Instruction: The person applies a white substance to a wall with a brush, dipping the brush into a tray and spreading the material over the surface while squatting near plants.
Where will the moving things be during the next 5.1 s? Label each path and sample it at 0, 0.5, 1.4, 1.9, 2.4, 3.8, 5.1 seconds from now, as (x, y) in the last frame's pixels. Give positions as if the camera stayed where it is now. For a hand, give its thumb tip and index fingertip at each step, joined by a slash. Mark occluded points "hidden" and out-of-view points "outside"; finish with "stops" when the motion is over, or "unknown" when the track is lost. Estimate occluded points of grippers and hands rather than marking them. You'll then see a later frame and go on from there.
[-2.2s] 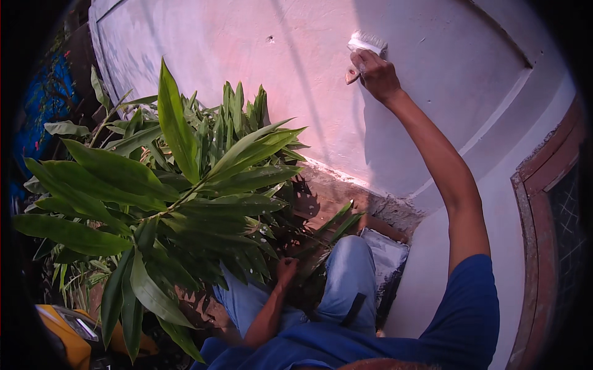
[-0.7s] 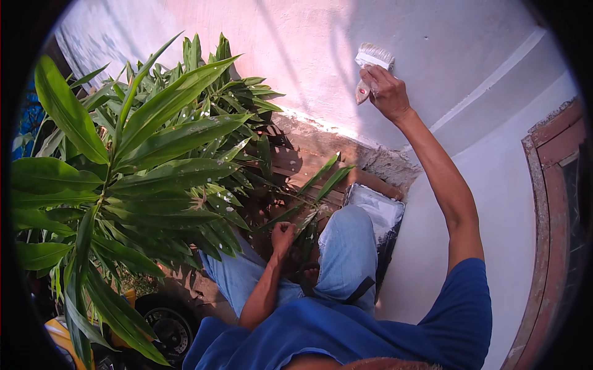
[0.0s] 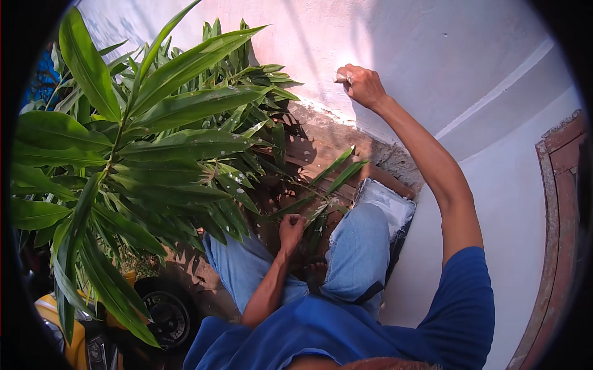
paintbrush with wooden handle: (345, 79) (374, 140) (397, 206) (391, 204) (390, 200) (365, 4) outside
left hand: (301, 218)/(298, 218) (290, 222)/(289, 224) (287, 228)/(284, 228) (287, 228)/(285, 229) (288, 229)/(286, 230) (255, 248)/(253, 254) (231, 303)/(231, 305)
right hand: (343, 74)/(339, 70) (402, 134)/(406, 136) (395, 205)/(401, 209) (388, 205)/(391, 203) (386, 202)/(385, 199) (361, 7)/outside outside

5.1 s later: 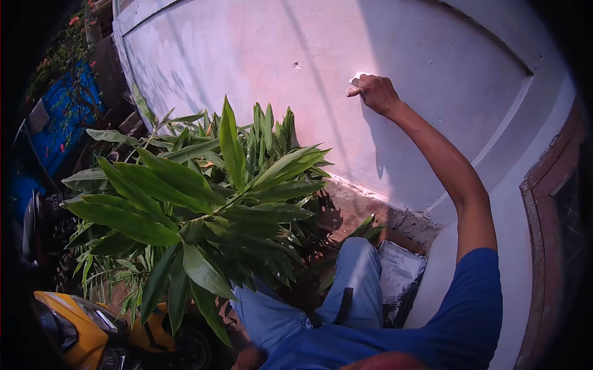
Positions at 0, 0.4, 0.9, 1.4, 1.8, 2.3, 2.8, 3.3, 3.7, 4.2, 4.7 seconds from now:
paintbrush with wooden handle: (359, 85) (396, 9) (380, 6) (389, 9) outside (357, 8) outside (391, 6) (356, 90) (361, 115) (370, 112)
left hand: (262, 339)/(262, 341) (265, 337)/(263, 339) (266, 337)/(264, 338) (265, 336)/(263, 337) (264, 334)/(261, 335) (265, 339)/(261, 340) (266, 346)/(261, 346) (265, 350)/(260, 350) (262, 353)/(257, 353) (266, 359)/(258, 360) (264, 361)/(257, 362)
right hand: (370, 69)/(365, 67) (398, 14)/(393, 9) (377, 8)/(368, 3) (395, 10)/(393, 4) outside (351, 13)/(348, 10) outside (390, 14)/(380, 7) (362, 91)/(356, 87) (361, 123)/(356, 119) (372, 109)/(372, 107)

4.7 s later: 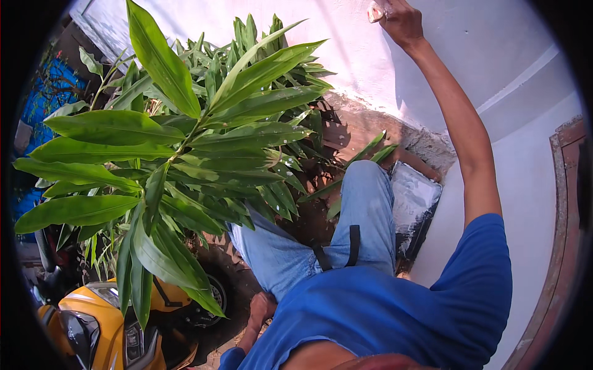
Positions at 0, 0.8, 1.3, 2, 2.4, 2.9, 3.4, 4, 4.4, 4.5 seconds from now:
paintbrush with wooden handle: (379, 10) (428, 186) (436, 199) (425, 189) (418, 188) (410, 185) (407, 145) (357, 77) (355, 88) (355, 95)
left hand: (276, 299)/(270, 301) (278, 300)/(272, 301) (272, 310)/(267, 307) (271, 310)/(267, 306) (273, 308)/(268, 305) (276, 302)/(270, 305) (285, 303)/(277, 302) (286, 307)/(282, 310) stops
right hand: (382, 7)/(382, 5) (426, 187)/(430, 191) (433, 198)/(437, 202) (423, 188)/(429, 192) (416, 187)/(423, 190) (408, 187)/(409, 184) (413, 144)/(411, 140) (357, 80)/(355, 72) (356, 85)/(350, 78) (354, 91)/(349, 83)

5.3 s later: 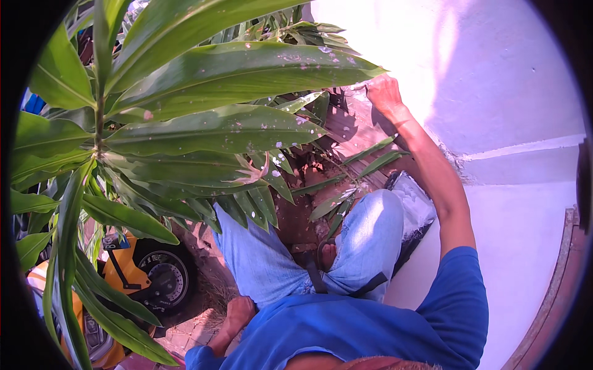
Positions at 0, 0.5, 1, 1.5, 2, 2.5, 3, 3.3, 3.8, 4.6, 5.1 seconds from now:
paintbrush with wooden handle: (367, 87) (391, 41) outside outside outside outside (384, 107) (422, 200) (437, 223) (417, 205) (413, 202)
left hand: (252, 303)/(248, 305) (246, 297)/(239, 294) (237, 280)/(234, 284) (240, 284)/(233, 283) (248, 290)/(236, 286) (246, 296)/(234, 290) (242, 292)/(230, 288) (239, 293)/(227, 285) (237, 290)/(223, 288) (241, 293)/(232, 293) (241, 293)/(233, 294)
right hand: (372, 77)/(367, 72) (388, 34)/(385, 28) unknown

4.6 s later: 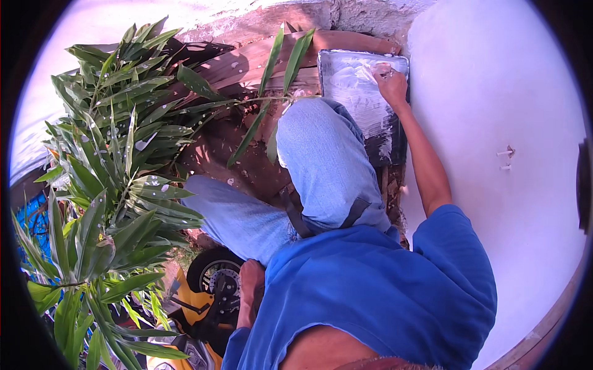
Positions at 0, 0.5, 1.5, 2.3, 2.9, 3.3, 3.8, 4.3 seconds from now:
left hand: (261, 265)/(256, 268) (262, 264)/(259, 268) (275, 244)/(270, 243) (272, 246)/(268, 245) (271, 249)/(268, 247) (274, 252)/(270, 251) (271, 258)/(270, 257) (274, 264)/(271, 265)

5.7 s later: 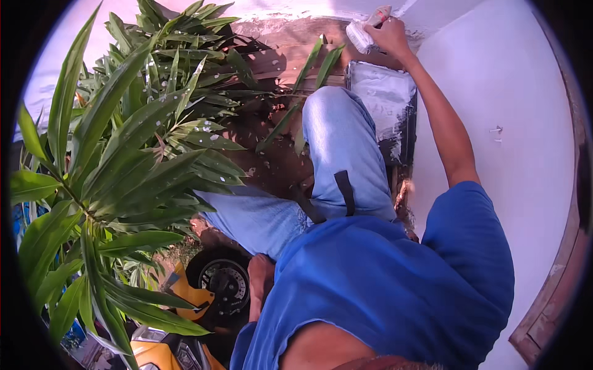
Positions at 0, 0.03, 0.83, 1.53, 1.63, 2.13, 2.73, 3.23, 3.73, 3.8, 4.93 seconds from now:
paintbrush with wooden handle: (369, 29) (385, 44) (373, 86) (370, 57) (346, 21) hidden hidden outside outside outside hidden
left hand: (275, 264)/(266, 264) (274, 265)/(266, 264) (275, 264)/(268, 262) (281, 257)/(273, 256) (284, 256)/(276, 254) (292, 251)/(287, 251) (291, 251)/(284, 251) (291, 251)/(283, 249) (293, 250)/(285, 249) (293, 251)/(285, 250) (288, 251)/(281, 249)
right hand: (364, 25)/(380, 32) (377, 39)/(392, 45) (369, 87)/(374, 85) (380, 54)/(377, 49) (353, 20)/(352, 14) unknown

